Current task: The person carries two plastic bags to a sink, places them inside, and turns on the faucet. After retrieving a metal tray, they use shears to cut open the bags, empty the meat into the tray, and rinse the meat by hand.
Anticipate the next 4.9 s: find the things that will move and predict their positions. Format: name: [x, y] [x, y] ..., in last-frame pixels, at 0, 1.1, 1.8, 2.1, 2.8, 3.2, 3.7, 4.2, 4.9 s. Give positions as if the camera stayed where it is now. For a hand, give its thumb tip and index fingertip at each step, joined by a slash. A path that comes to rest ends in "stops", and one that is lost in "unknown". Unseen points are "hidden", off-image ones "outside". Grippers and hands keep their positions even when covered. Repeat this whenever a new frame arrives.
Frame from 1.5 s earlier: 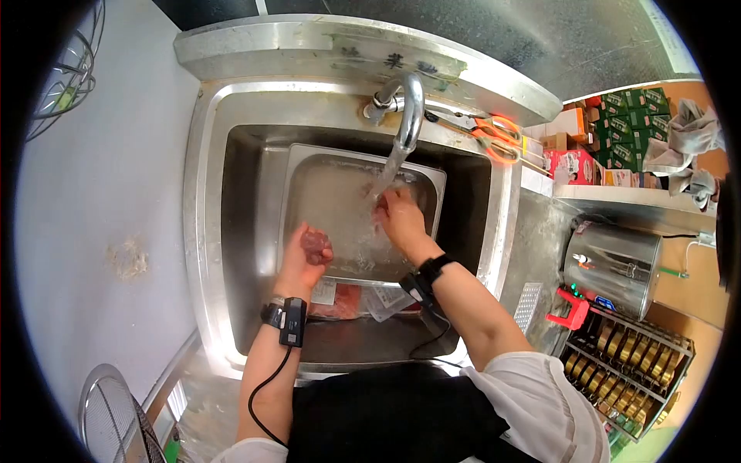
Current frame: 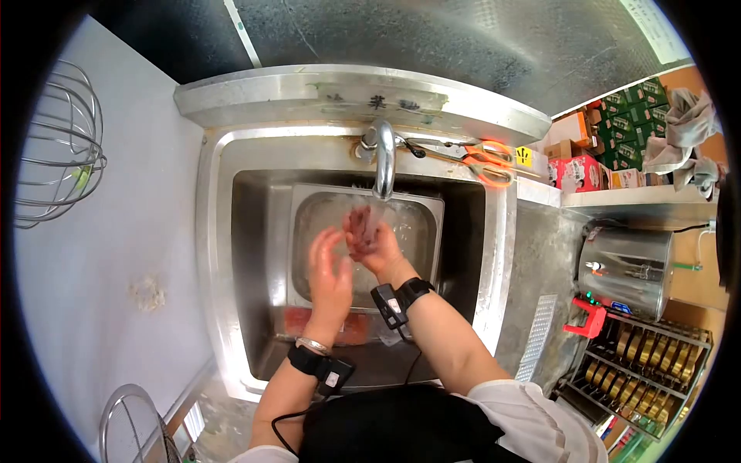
handful of dark red raw meat: [362, 228] [328, 291] [303, 304] [314, 305] hidden hidden hidden hidden [461, 337]
left hand: [343, 258]/[339, 235] [312, 265]/[318, 276] [285, 280]/[293, 290] [294, 284]/[304, 287] [407, 294]/[405, 282] [441, 336]/[458, 313] [509, 340]/[538, 328] [494, 358]/[530, 332] [340, 351]/[335, 328]
right hand: [373, 211]/[358, 213] [361, 230]/[352, 220] [304, 267]/[300, 270] [314, 267]/[309, 269] [402, 266]/[377, 265] [430, 286]/[405, 283] [498, 261]/[461, 268] [464, 288]/[435, 294] [464, 295]/[455, 323]

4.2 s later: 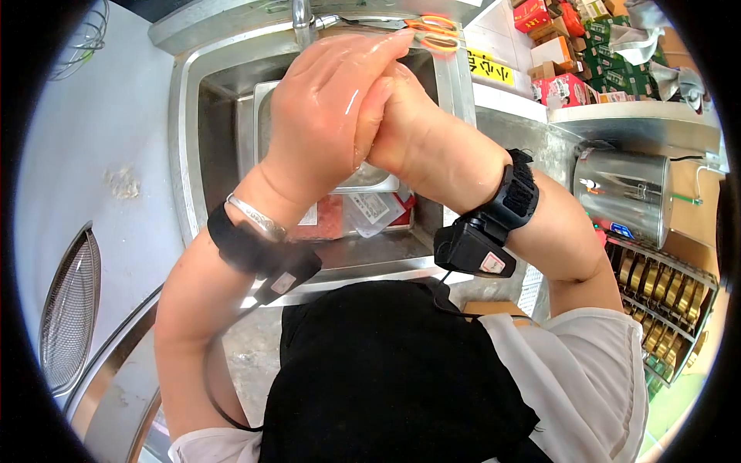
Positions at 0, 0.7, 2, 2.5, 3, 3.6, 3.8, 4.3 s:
handful of dark red raw meat: hidden [396, 150] [451, 208] stops
sealed pack of red meat with white label: [315, 216] [315, 216] [324, 135] [368, 117] stops
empty clear plastic bag with red trim: [376, 211] [376, 211] [376, 211] [376, 211] [405, 212] [362, 208] [327, 167] [400, 23]
left hand: [372, 71]/[403, 40] [274, 178]/[271, 161] [290, 144]/[276, 130] [353, 221]/[366, 208] [385, 214]/[403, 209] [355, 197]/[359, 193] [316, 163]/[321, 154] [379, 14]/[378, 13]
right hand: [342, 41]/[318, 51] [390, 105]/[382, 128] [457, 180]/[450, 193] stops

